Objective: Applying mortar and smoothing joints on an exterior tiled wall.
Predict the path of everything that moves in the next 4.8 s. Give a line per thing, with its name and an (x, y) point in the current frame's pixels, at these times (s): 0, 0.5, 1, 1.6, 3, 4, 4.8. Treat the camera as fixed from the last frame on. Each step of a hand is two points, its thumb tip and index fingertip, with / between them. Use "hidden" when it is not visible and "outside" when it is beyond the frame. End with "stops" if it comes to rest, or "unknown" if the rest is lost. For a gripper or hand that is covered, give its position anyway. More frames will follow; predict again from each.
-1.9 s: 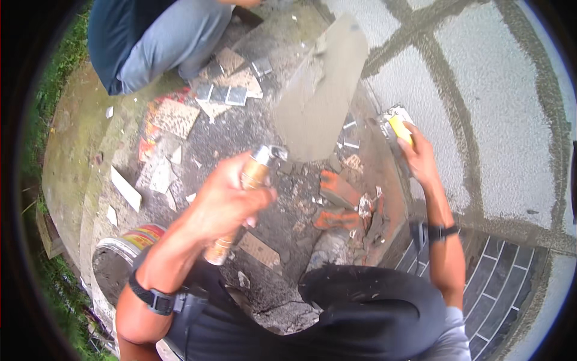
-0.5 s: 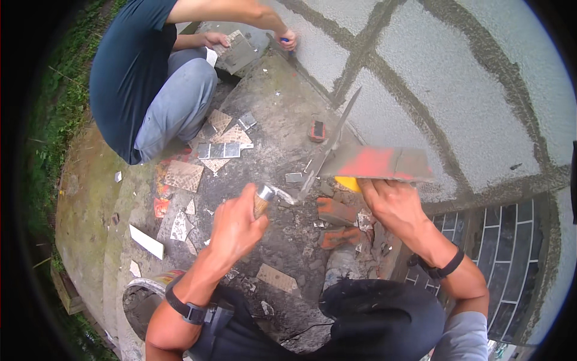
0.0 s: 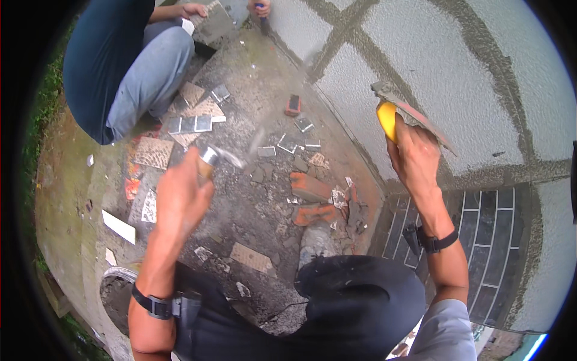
wooden-handled masonry trowel: (252, 152) (210, 124) (219, 131) (205, 138) (242, 137) (296, 158) (274, 139)
yellow-handled grout float: (403, 119) (368, 146) (367, 127) (352, 104) (376, 164) (353, 197) (362, 203)
left hand: (205, 180)/(197, 167) (208, 171)/(196, 148) (212, 172)/(194, 162) (189, 182)/(172, 167) (230, 188)/(221, 160) (279, 213)/(275, 201) (259, 191)/(253, 180)
right hand: (394, 139)/(399, 117) (362, 155)/(363, 156) (347, 137)/(350, 136) (334, 120)/(336, 117) (362, 165)/(367, 149) (356, 195)/(361, 181) (372, 189)/(362, 188)

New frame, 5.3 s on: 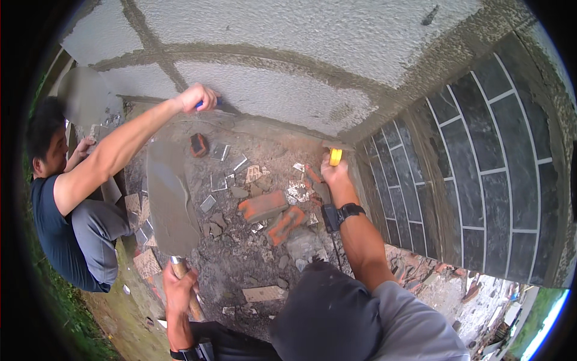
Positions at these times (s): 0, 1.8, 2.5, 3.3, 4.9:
wooden-handled masonry trowel: (177, 230) (188, 238) (196, 226) (200, 232) hidden
yellow-handled grout float: (335, 155) (333, 148) (345, 148) (353, 176) hidden
left hand: (195, 271)/(187, 268) (201, 279)/(194, 273) (208, 272)/(201, 266) (209, 275)/(203, 265) unknown
right hand: (338, 153)/(334, 148) (343, 151)/(335, 148) (344, 156)/(340, 150) (351, 163)/(355, 154) unknown

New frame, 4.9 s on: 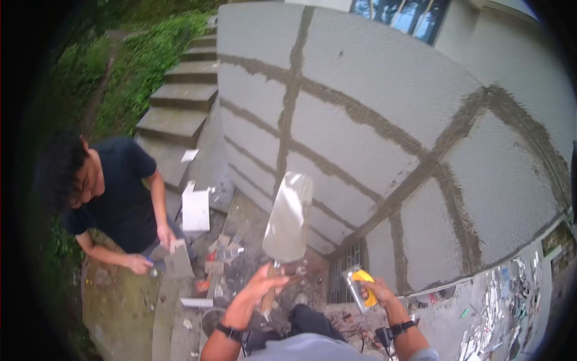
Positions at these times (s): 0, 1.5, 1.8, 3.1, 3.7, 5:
wooden-handled masonry trowel: (285, 242) (340, 154) (344, 150) (302, 145) (274, 137) (318, 150)
yellow-handled grout float: (361, 287) (398, 121) (384, 142) (478, 71) (468, 67) (450, 105)
left hand: (288, 280)/(283, 273) (327, 171)/(327, 167) (332, 177)/(324, 176) (291, 177)/(291, 175) (265, 166)/(266, 161) (297, 153)/(291, 147)
right hand: (362, 284)/(360, 285) (391, 141)/(396, 129) (396, 150)/(386, 146) (462, 68)/(472, 75) (461, 69)/(469, 67) (430, 116)/(447, 102)

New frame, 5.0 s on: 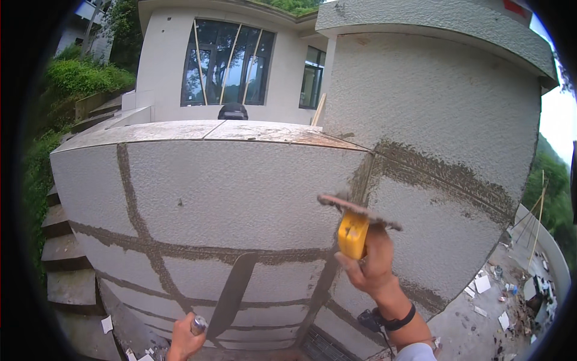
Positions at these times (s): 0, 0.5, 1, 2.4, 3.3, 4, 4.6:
wooden-handled masonry trowel: (225, 311) hidden hidden hidden (299, 347) outside outside
yellow-handled grout float: (356, 224) (363, 124) (363, 117) (385, 122) outside hidden hidden
left hand: (209, 329)/(199, 326) (252, 342)/(255, 334) (257, 338)/(263, 328) (262, 342)/(265, 334) (274, 353)/(273, 350) outside outside
right hand: (337, 252)/(352, 225) (350, 128)/(364, 132) (349, 123)/(360, 116) (371, 128)/(385, 124) outside unknown

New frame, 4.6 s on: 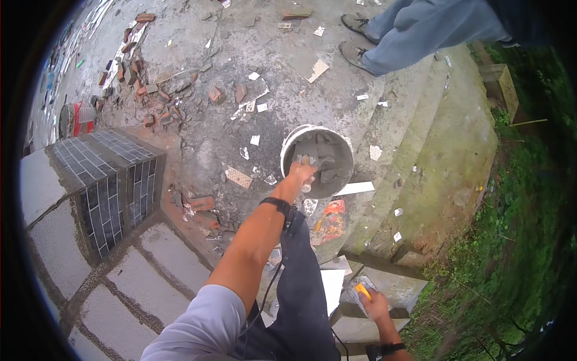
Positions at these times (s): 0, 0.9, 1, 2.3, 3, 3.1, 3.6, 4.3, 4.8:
wooden-handled masonry trowel: (307, 155) (248, 221) (222, 234) hidden hidden hidden hidden hidden hidden
yellow-handled grout float: (365, 295) (428, 258) (450, 281) hidden hidden hidden hidden hidden hidden
left hand: (316, 168)/(311, 165) (252, 295)/(230, 260) (237, 309)/(212, 274) unknown
right hand: (360, 294)/(365, 291) (398, 301)/(423, 265) (409, 328)/(448, 281) unknown

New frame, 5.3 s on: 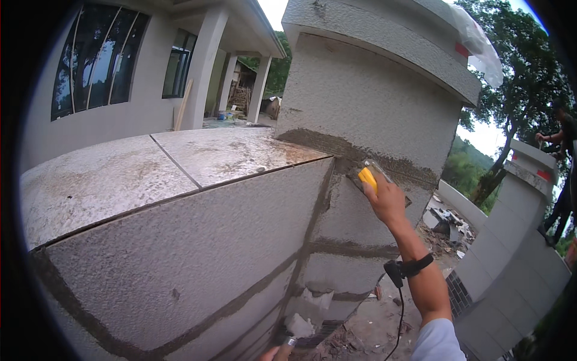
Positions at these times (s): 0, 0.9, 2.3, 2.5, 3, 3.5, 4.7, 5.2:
wooden-handled masonry trowel: (303, 322) (321, 303) (301, 319) (305, 318) (303, 323) (298, 326) (303, 329) (296, 330)
yellow-handled grout float: (376, 184) (372, 277) (336, 196) (337, 186) (363, 181) (321, 155) (354, 156) (330, 157)
left hand: outside/(286, 348) (321, 351)/(312, 338) (305, 360)/(291, 349) outside/(296, 348) outside/(293, 348) outside/(293, 351) outside/(299, 355) outside/(292, 358)
right hand: (364, 185)/(373, 174) (377, 282)/(378, 270) (350, 174)/(343, 175) (352, 168)/(343, 167) (372, 160)/(363, 163) (324, 126)/(318, 137) (352, 133)/(350, 143) (328, 127)/(319, 142)

